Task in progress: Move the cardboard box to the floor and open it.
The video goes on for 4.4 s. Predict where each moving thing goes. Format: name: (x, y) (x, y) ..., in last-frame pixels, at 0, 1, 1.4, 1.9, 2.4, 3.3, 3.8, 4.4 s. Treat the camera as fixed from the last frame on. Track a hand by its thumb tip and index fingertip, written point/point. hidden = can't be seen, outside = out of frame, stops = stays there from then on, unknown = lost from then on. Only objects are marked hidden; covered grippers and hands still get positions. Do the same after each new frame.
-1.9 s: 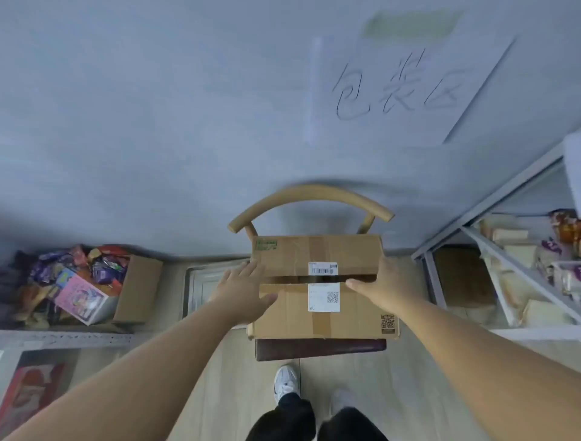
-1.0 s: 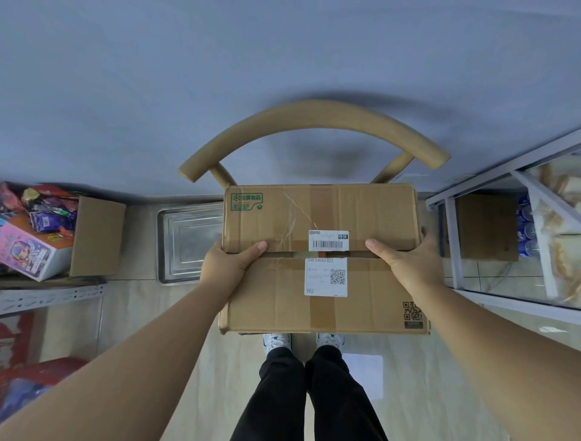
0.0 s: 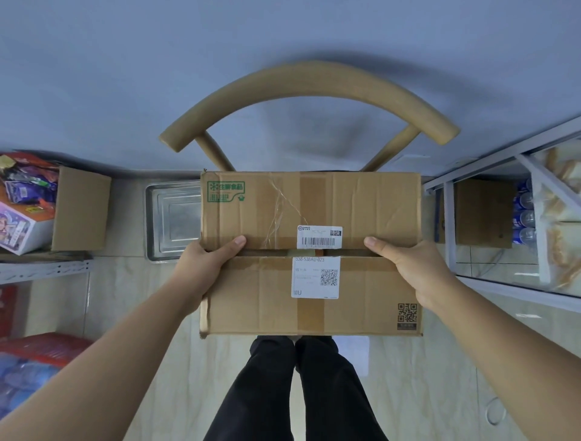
cardboard box with shipping labels: (311, 254) outside hidden hidden hidden outside outside outside
left hand: (247, 238)/(237, 239) outside unknown
right hand: (362, 236)/(374, 237) outside unknown

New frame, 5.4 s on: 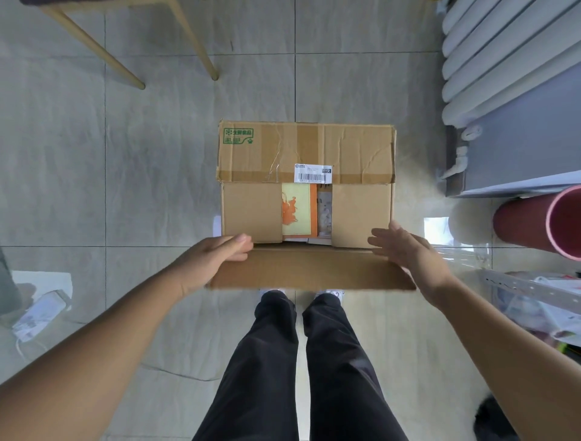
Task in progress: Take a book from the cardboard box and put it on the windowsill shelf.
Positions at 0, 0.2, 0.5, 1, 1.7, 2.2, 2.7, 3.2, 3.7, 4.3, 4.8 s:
cardboard box with shipping labels: (309, 202) (306, 208) (307, 207) (306, 192) (307, 187) stops
book stack with orange and cream cover: (299, 210) (299, 210) (299, 210) (299, 210) (299, 210) (299, 210) (299, 210) (281, 187) (274, 188) stops
left hand: (248, 234)/(255, 240) (265, 254)/(263, 254) (282, 248)/(277, 242) (313, 238)/(296, 226) (322, 240)/(301, 220) (256, 224)/(230, 201) (247, 211)/(221, 200) (271, 192)/(249, 188) (264, 184)/(252, 186) (265, 183)/(247, 185) (266, 188)/(252, 185)
right hand: (385, 220)/(372, 232) (349, 233)/(346, 243) (320, 223)/(325, 201) (313, 148)/(335, 107) (300, 189)/(300, 193) (347, 198)/(390, 176) (360, 216)/(380, 208) (298, 212)/(306, 198) (288, 220)/(293, 206) (287, 222)/(295, 203) (291, 228)/(298, 201)

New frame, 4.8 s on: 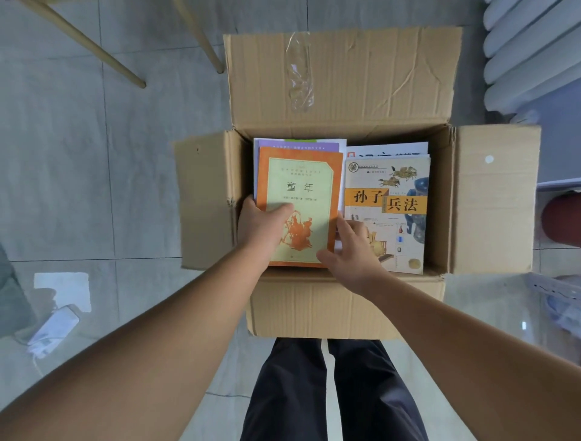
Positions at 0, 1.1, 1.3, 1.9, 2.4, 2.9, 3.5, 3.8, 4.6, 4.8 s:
right hand: (320, 250)/(326, 216) outside unknown

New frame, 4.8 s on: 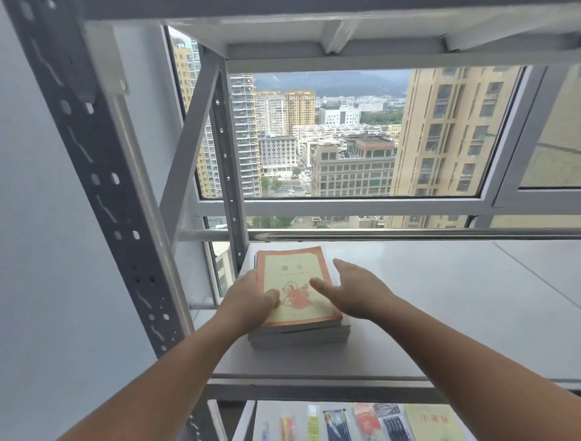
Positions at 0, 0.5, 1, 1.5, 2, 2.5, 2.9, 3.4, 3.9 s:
book stack with orange and cream cover: (296, 293) (299, 325) stops
left hand: (275, 292)/(270, 278) (265, 355)/(251, 318) unknown
right hand: (311, 278)/(332, 262) (297, 340)/(310, 294) unknown

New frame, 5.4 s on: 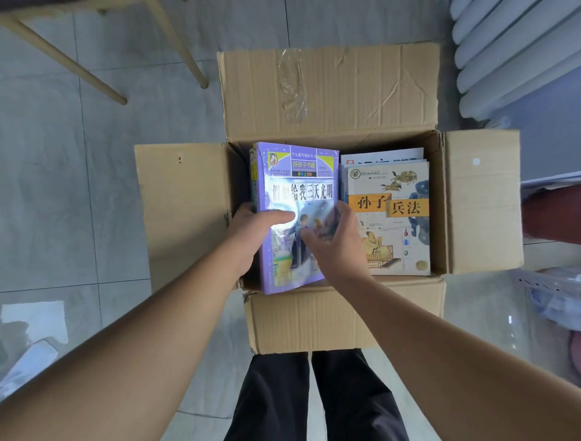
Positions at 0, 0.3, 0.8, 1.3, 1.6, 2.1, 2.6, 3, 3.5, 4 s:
left hand: (296, 217)/(278, 209) (281, 219)/(290, 208) unknown
right hand: (300, 229)/(330, 209) (297, 230)/(331, 199) outside unknown

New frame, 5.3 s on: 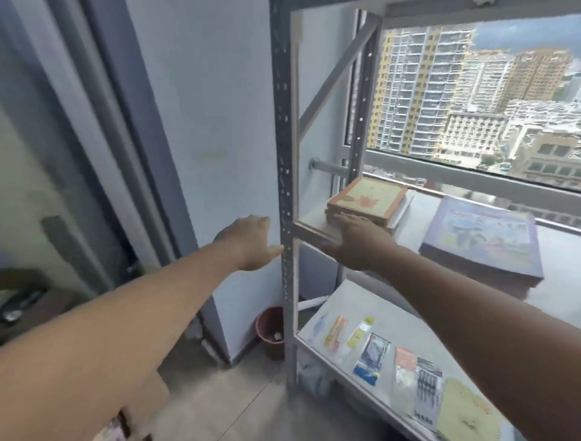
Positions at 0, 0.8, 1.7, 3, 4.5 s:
book stack with white Art of War cover: (83, 435) (83, 435) (83, 435) outside (32, 276)
left hand: (283, 244)/(266, 218) outside outside outside (19, 269)/(46, 266)
right hand: (318, 241)/(333, 216) outside (68, 437)/(73, 430) outside (37, 284)/(48, 282)

